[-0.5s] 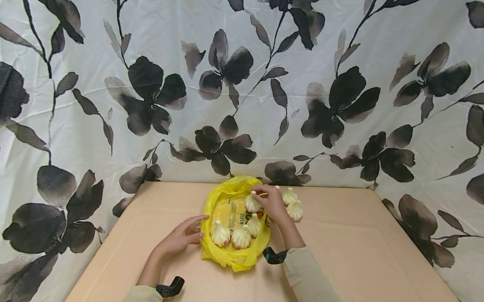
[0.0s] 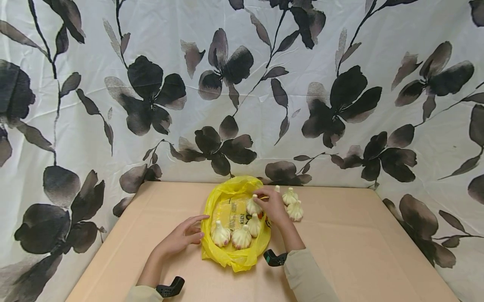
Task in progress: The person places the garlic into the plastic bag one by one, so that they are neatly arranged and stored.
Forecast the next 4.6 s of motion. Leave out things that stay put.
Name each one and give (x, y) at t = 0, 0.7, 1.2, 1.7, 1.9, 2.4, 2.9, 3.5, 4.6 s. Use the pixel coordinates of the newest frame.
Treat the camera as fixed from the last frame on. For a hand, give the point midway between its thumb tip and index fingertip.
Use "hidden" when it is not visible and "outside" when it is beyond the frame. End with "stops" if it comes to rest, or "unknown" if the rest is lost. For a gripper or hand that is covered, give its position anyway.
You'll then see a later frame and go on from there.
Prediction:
white garlic bulb: (254, 206) (256, 209) (257, 210) (257, 214) stops
right hand: (251, 197) (253, 200) (254, 201) (255, 206) (255, 207) (254, 209) (253, 209) (254, 207) (269, 210)

